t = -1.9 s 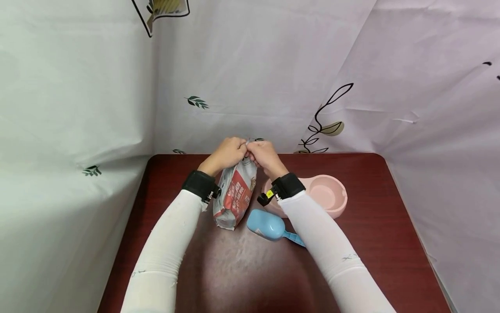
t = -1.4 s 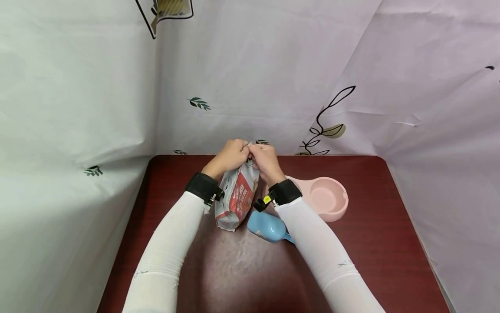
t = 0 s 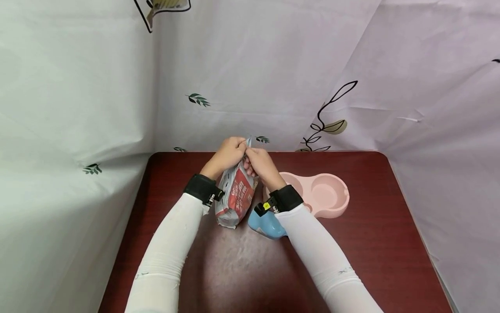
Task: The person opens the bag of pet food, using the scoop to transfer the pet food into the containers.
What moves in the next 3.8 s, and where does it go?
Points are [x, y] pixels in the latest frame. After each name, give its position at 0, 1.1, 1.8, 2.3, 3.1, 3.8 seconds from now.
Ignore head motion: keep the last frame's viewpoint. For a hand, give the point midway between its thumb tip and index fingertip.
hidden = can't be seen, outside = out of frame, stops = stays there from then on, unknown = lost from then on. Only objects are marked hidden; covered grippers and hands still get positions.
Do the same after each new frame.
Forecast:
left hand: [244, 146] [244, 150] [246, 150] [242, 159] [237, 156] [232, 154]
right hand: [247, 155] [246, 158] [245, 163] [242, 165] [253, 169] [266, 172]

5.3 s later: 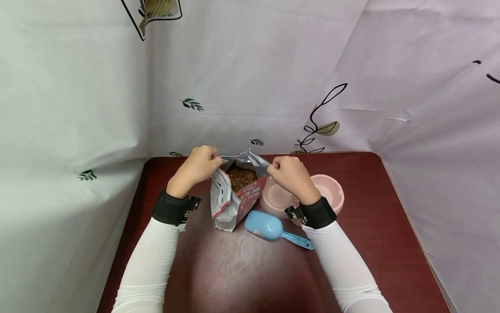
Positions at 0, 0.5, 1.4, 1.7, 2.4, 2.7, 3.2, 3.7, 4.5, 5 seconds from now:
red and white pet food bag: [237, 190] [238, 190] [231, 184] [226, 182] [222, 180] stops
left hand: [214, 162] [224, 161] [227, 158] [225, 152] [224, 161] [224, 166] [229, 165] [223, 173] [219, 163] [220, 163]
right hand: [280, 172] [263, 166] [254, 182] [246, 185] [241, 186] [248, 182] [248, 186] [248, 186] [276, 191] [298, 205]

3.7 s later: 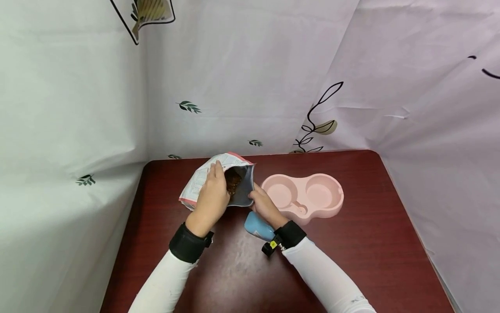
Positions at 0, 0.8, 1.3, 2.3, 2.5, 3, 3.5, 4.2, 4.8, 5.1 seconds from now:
left hand: [221, 175] [217, 164] stops
right hand: [247, 187] [275, 192] [297, 204] [292, 241] [292, 241] [292, 243] [289, 245] [287, 243] [286, 249] [281, 251]

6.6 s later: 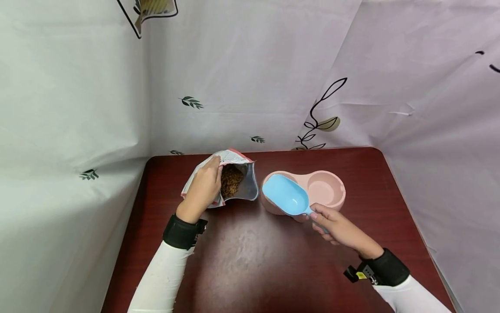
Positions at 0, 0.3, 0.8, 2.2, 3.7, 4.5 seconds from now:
light blue plastic scoop: [295, 202] [290, 202] [278, 198] [252, 188] [245, 189] [241, 189]
right hand: [312, 221] [308, 221] [296, 214] [269, 198] [256, 196] [247, 196]

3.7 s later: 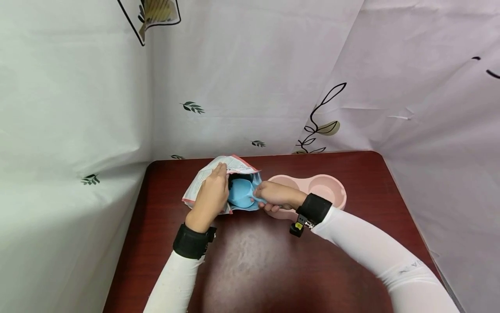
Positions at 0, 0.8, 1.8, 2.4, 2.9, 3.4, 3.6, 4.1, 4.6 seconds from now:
light blue plastic scoop: [246, 193] [242, 192] [241, 190] [248, 191] [255, 193] [276, 191] [288, 190] [306, 196] [308, 197]
right hand: [257, 200] [249, 199] [250, 199] [259, 202] [274, 204] [297, 205] [309, 204] [324, 208] [325, 205]

